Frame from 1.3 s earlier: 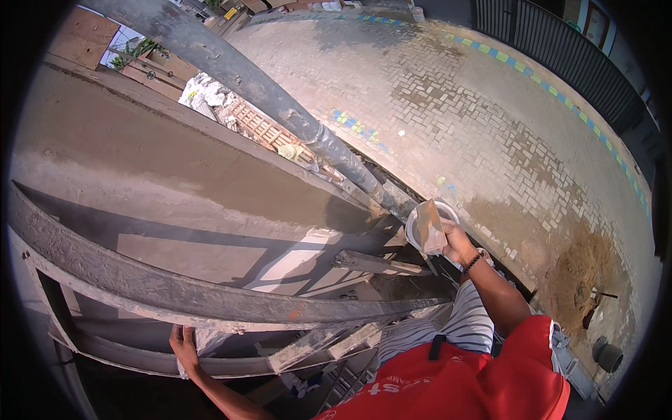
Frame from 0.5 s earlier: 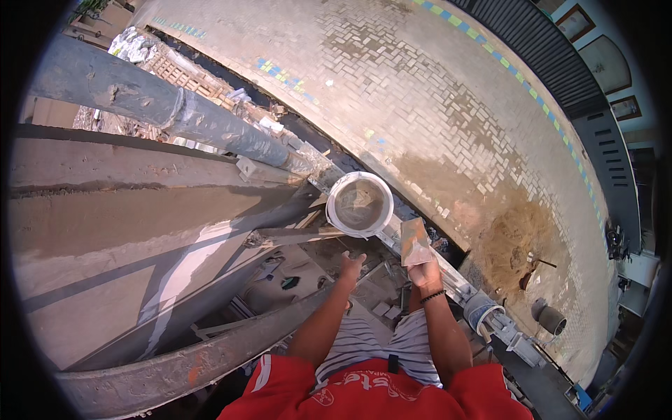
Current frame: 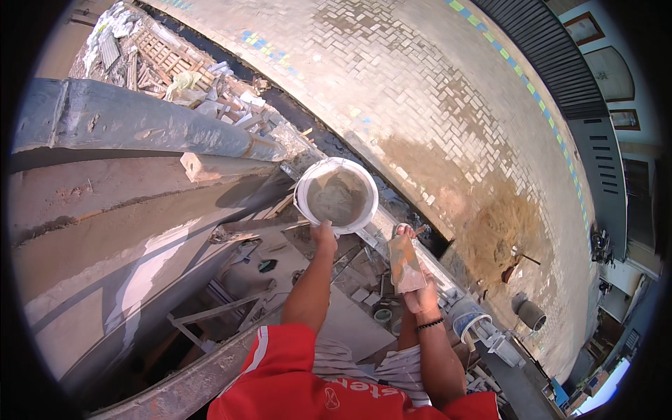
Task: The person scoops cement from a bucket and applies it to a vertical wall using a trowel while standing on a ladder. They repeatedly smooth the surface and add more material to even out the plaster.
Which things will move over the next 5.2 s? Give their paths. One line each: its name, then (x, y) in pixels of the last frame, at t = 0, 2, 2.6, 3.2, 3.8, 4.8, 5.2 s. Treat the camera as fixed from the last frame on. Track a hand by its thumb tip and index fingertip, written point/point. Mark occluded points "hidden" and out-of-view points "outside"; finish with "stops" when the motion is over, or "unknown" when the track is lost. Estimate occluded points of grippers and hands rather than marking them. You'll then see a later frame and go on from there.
white plastic cement bucket: (337, 196) (254, 364) (177, 371) (148, 343) (168, 353) (188, 317) (187, 322)
wooden-handled plastering trowel: (405, 264) (310, 288) (267, 334) hidden hidden hidden hidden
left hand: (329, 220)/(320, 216) (227, 335)/(219, 287) (155, 358)/(115, 296) (143, 345)/(102, 295) (148, 347)/(114, 302) (152, 319)/(122, 260) (147, 326)/(115, 263)
right hand: (417, 263)/(408, 251) (296, 284)/(293, 268) (297, 336)/(251, 323) unknown

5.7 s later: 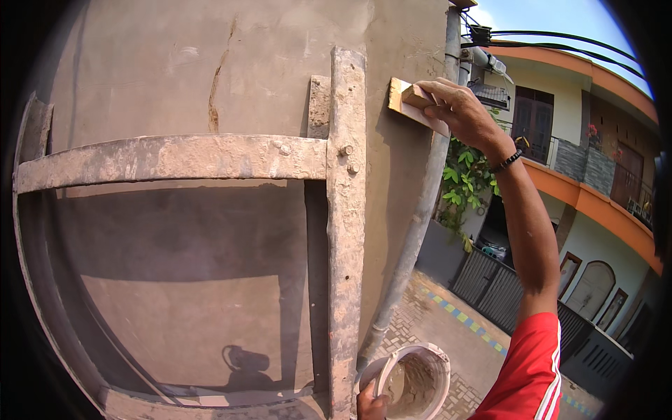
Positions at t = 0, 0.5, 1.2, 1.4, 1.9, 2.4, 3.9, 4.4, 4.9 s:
wooden-handled plastering trowel: (416, 104) (451, 116) (446, 98) (446, 48) (411, 175) (448, 138) (393, 239) (375, 227) (412, 216)
left hand: (385, 387)/(377, 370) (388, 387)/(378, 369) (389, 390)/(384, 372) (390, 393)/(387, 374) (389, 402)/(390, 383) (385, 397)/(386, 375) stops
right hand: (427, 111)/(416, 86) (453, 122)/(448, 110) (449, 106)/(446, 87) (450, 48)/(447, 39) (423, 180)/(420, 167) (452, 143)/(446, 132) (410, 243)/(402, 228) (395, 232)/(389, 221) (412, 223)/(414, 209)

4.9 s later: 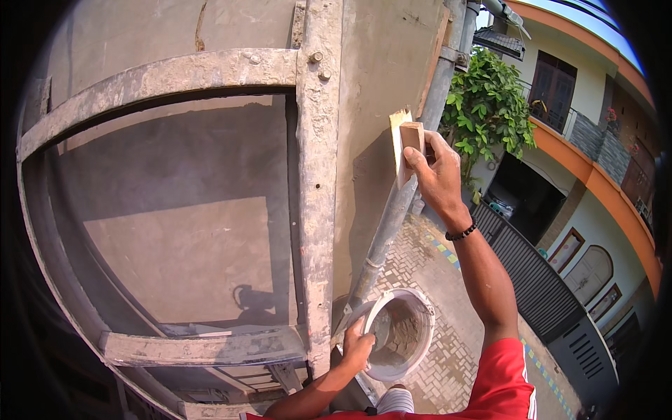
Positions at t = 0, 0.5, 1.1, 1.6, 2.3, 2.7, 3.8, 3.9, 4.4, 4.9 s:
white plastic cement bucket: (396, 334) (397, 333) (399, 338) (396, 335) (383, 357) (384, 371) (387, 362) stops
wooden-handled plastering trowel: (406, 145) (379, 109) (356, 209) (411, 86) (355, 273) (332, 242) (360, 267) (370, 246) (364, 215) (349, 287)
left hand: (372, 341)/(372, 316) (372, 337)/(373, 314) (375, 344)/(377, 320) (368, 341)/(369, 315) (361, 355)/(362, 335) (360, 363)/(362, 343) (362, 363)/(364, 342) (360, 362)/(362, 341) (361, 362)/(363, 341) (363, 364)/(366, 344)
right hand: (406, 151)/(410, 138) (393, 126)/(390, 107) (376, 220)/(365, 207) (421, 104)/(421, 89) (357, 276)/(359, 265) (329, 252)/(338, 246) (360, 269)/(359, 262) (368, 248)/(369, 242) (372, 228)/(371, 209) (359, 290)/(351, 283)

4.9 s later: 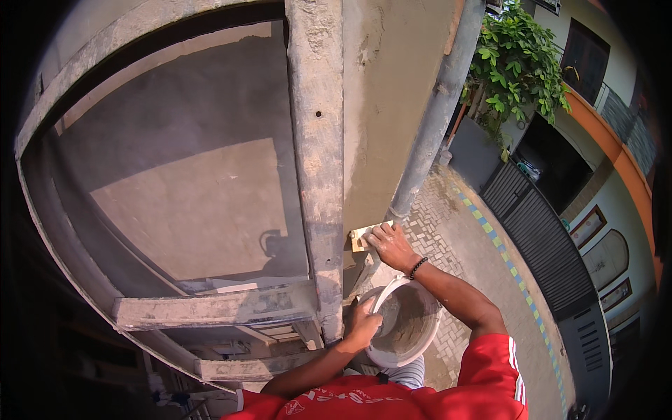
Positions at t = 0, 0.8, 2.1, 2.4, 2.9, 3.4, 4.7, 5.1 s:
white plastic cement bucket: (403, 321) (399, 326) (386, 339) (391, 334) (400, 318) (404, 317) (407, 328) (406, 329)
wooden-handled plastering trowel: (368, 237) (364, 247) (386, 221) (407, 117) outside outside (377, 170) (395, 71)
left hand: (378, 321)/(383, 299) (375, 326)/(379, 304) (363, 335)/(365, 317) (365, 330)/(368, 314) (374, 317)/(376, 299) (373, 315)/(375, 302) (384, 323)/(389, 305) (380, 327)/(382, 305)
right hand: (378, 241)/(369, 233) (377, 247)/(369, 240) (395, 218)/(388, 202) (411, 118)/(417, 110) outside outside (399, 174)/(391, 162) (410, 87)/(409, 70)

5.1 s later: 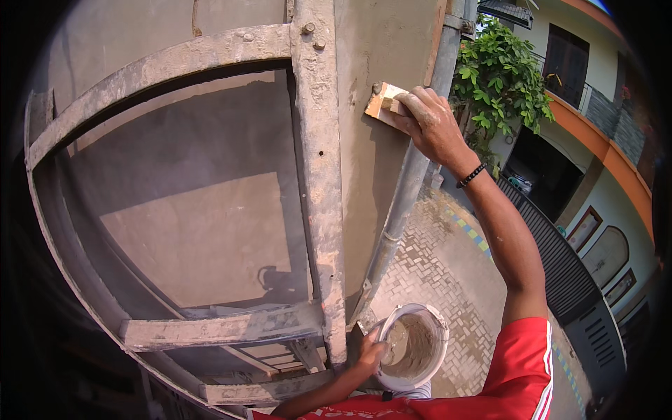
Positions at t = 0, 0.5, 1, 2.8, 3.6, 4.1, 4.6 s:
white plastic cement bucket: (411, 346) (405, 348) (419, 332) (440, 304) (448, 292) (466, 295) (455, 291)
wooden-handled plastering trowel: (388, 106) (413, 254) (471, 290) (475, 270) (462, 275) (470, 263) (466, 260)
left hand: (385, 346)/(386, 325) (380, 350)/(383, 330) (388, 341)/(391, 316) (292, 309)/(284, 302) (248, 326)/(242, 311) (269, 327)/(254, 322) (276, 312)/(265, 304)
right hand: (403, 120)/(401, 105) (418, 252)/(410, 245) (481, 288)/(470, 277) (485, 265)/(477, 260) (466, 265)/(457, 264) (477, 257)/(469, 258) (473, 254)/(465, 255)

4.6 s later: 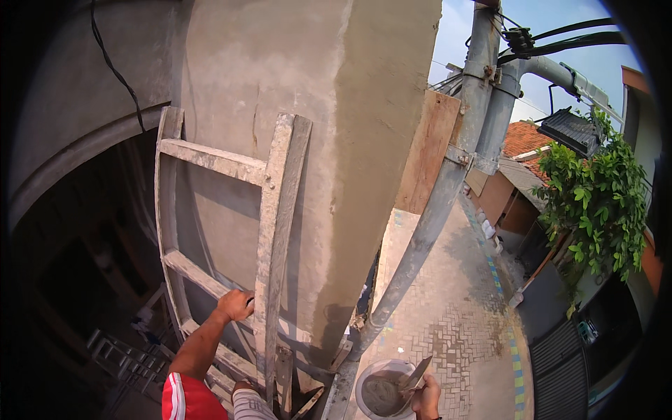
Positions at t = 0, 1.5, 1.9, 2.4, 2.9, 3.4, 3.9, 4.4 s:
white plastic cement bucket: (386, 391) (397, 408) stops
wooden-handled plastering trowel: (417, 375) (429, 391) (430, 393) (427, 388) stops
left hand: (253, 305)/(253, 298) (389, 160)/(385, 131) (392, 154)/(388, 128) (385, 145)/(387, 129) (384, 132)/(385, 125) (384, 133)/(384, 125) (377, 147)/(378, 139) (311, 352)/(314, 343)
right hand: (427, 374)/(419, 371) (441, 390)/(434, 389) (442, 392)/(435, 390) (437, 389)/(430, 389) (436, 389)/(429, 388) (436, 389)/(429, 388) (433, 391)/(426, 391) (435, 386)/(427, 385)

